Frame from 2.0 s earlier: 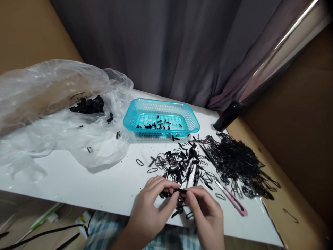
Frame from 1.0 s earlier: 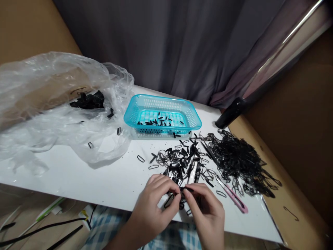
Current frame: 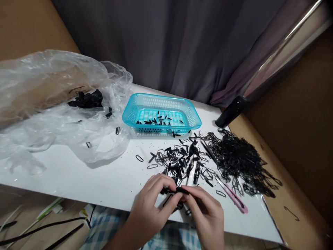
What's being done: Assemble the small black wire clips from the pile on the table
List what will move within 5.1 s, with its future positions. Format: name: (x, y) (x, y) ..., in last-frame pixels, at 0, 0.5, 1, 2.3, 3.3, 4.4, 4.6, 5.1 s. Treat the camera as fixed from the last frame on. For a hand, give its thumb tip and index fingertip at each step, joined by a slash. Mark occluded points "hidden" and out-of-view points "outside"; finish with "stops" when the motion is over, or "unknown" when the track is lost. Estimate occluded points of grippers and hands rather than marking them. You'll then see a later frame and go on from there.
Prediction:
left hand: (174, 191)/(173, 192) (177, 194)/(181, 195) (175, 192)/(184, 194) (176, 184)/(180, 191) (177, 192)/(177, 199) (175, 185)/(175, 193) (171, 185)/(175, 189) (176, 190)/(178, 193)
right hand: (187, 194)/(182, 190) (188, 193)/(183, 191) (187, 190)/(183, 189) (192, 190)/(190, 197) (186, 192)/(185, 195) (187, 190)/(186, 194) (184, 195)/(182, 199) (185, 193)/(184, 198)

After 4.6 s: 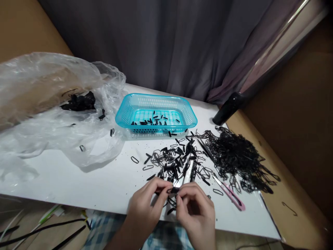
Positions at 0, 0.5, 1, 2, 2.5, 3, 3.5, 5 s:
small black plastic clip: (175, 190) (177, 189) (177, 188) (176, 190) (182, 193) (180, 194) (177, 189) (188, 183)
left hand: (166, 186)/(170, 191) (171, 192)/(173, 195) (170, 193)/(173, 196) (167, 193)/(168, 203) (178, 201)/(184, 203) (176, 196)/(179, 197) (172, 193)/(173, 192) (173, 191)/(173, 185)
right hand: (179, 196)/(178, 200) (181, 194)/(179, 199) (180, 198)/(179, 200) (182, 195)/(194, 214) (189, 195)/(200, 207) (187, 194)/(199, 205) (183, 192)/(183, 189) (194, 184)/(191, 191)

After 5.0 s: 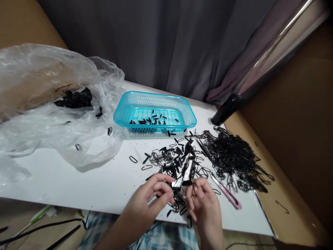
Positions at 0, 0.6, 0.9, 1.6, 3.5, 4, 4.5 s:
small black plastic clip: (187, 183) (176, 189) (177, 192) (168, 198) hidden hidden hidden
left hand: (172, 191)/(172, 185) (171, 192)/(170, 181) (173, 194)/(174, 193) (172, 201)/(168, 203) unknown
right hand: (193, 184)/(190, 191) (182, 188)/(176, 188) (180, 191)/(176, 197) (176, 195)/(174, 202) unknown

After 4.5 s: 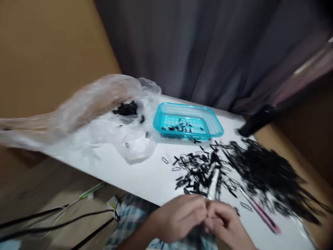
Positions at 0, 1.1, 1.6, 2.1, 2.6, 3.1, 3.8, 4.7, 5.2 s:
left hand: (207, 210)/(199, 223) (203, 204)/(196, 220) (203, 204)/(195, 219) (205, 198)/(197, 213) (196, 188)/(197, 202) (198, 192)/(199, 209) (197, 210)/(198, 228) (186, 177)/(191, 173) (194, 189)/(198, 190)
right hand: (204, 219)/(211, 231) (201, 218)/(212, 228) (202, 217)/(213, 230) (200, 210)/(205, 223) (203, 202)/(204, 187) (207, 203)/(204, 188) (224, 198)/(221, 189) (228, 194)/(222, 186) (211, 199)/(208, 197)

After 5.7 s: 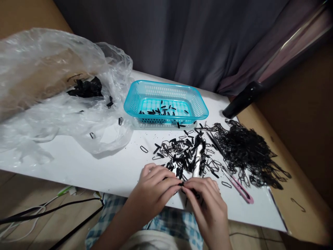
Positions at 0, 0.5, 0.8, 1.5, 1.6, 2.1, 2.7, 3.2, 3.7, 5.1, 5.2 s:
small black plastic clip: (181, 184) (181, 189) (181, 190) (177, 202) (176, 207) (176, 201) (175, 192) hidden hidden hidden hidden
left hand: (178, 184)/(181, 186) (175, 187)/(181, 191) (175, 190)/(181, 192) (178, 208)/(178, 207) (177, 211)/(177, 211) (171, 202)/(172, 207) (174, 196)/(167, 210) (166, 176)/(165, 175) (153, 164)/(156, 162) (173, 181)/(175, 185) (174, 182)/(176, 186)
right hand: (189, 190)/(185, 190) (188, 194)/(183, 195) (188, 196)/(183, 198) (182, 205)/(180, 207) (180, 207)/(179, 212) (186, 200)/(184, 205) (179, 193)/(177, 197) (204, 185)/(200, 185) (217, 185)/(215, 175) (186, 191)/(180, 185) (185, 191)/(180, 187)

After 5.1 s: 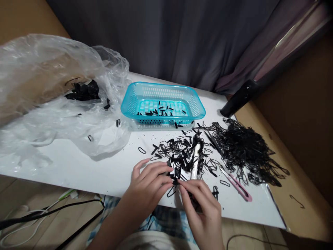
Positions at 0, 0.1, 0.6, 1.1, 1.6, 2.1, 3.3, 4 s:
small black plastic clip: (176, 183) (176, 183) (181, 191) (177, 202) (193, 179) hidden hidden hidden
left hand: (171, 181)/(173, 185) (171, 182)/(173, 186) (175, 193)/(181, 195) unknown
right hand: (184, 191)/(177, 184) (183, 190)/(178, 186) (186, 190)/(182, 190) (189, 191)/(187, 198) (201, 186)/(196, 187) (196, 186)/(193, 186) (189, 182)/(186, 180) (189, 180)/(190, 170)

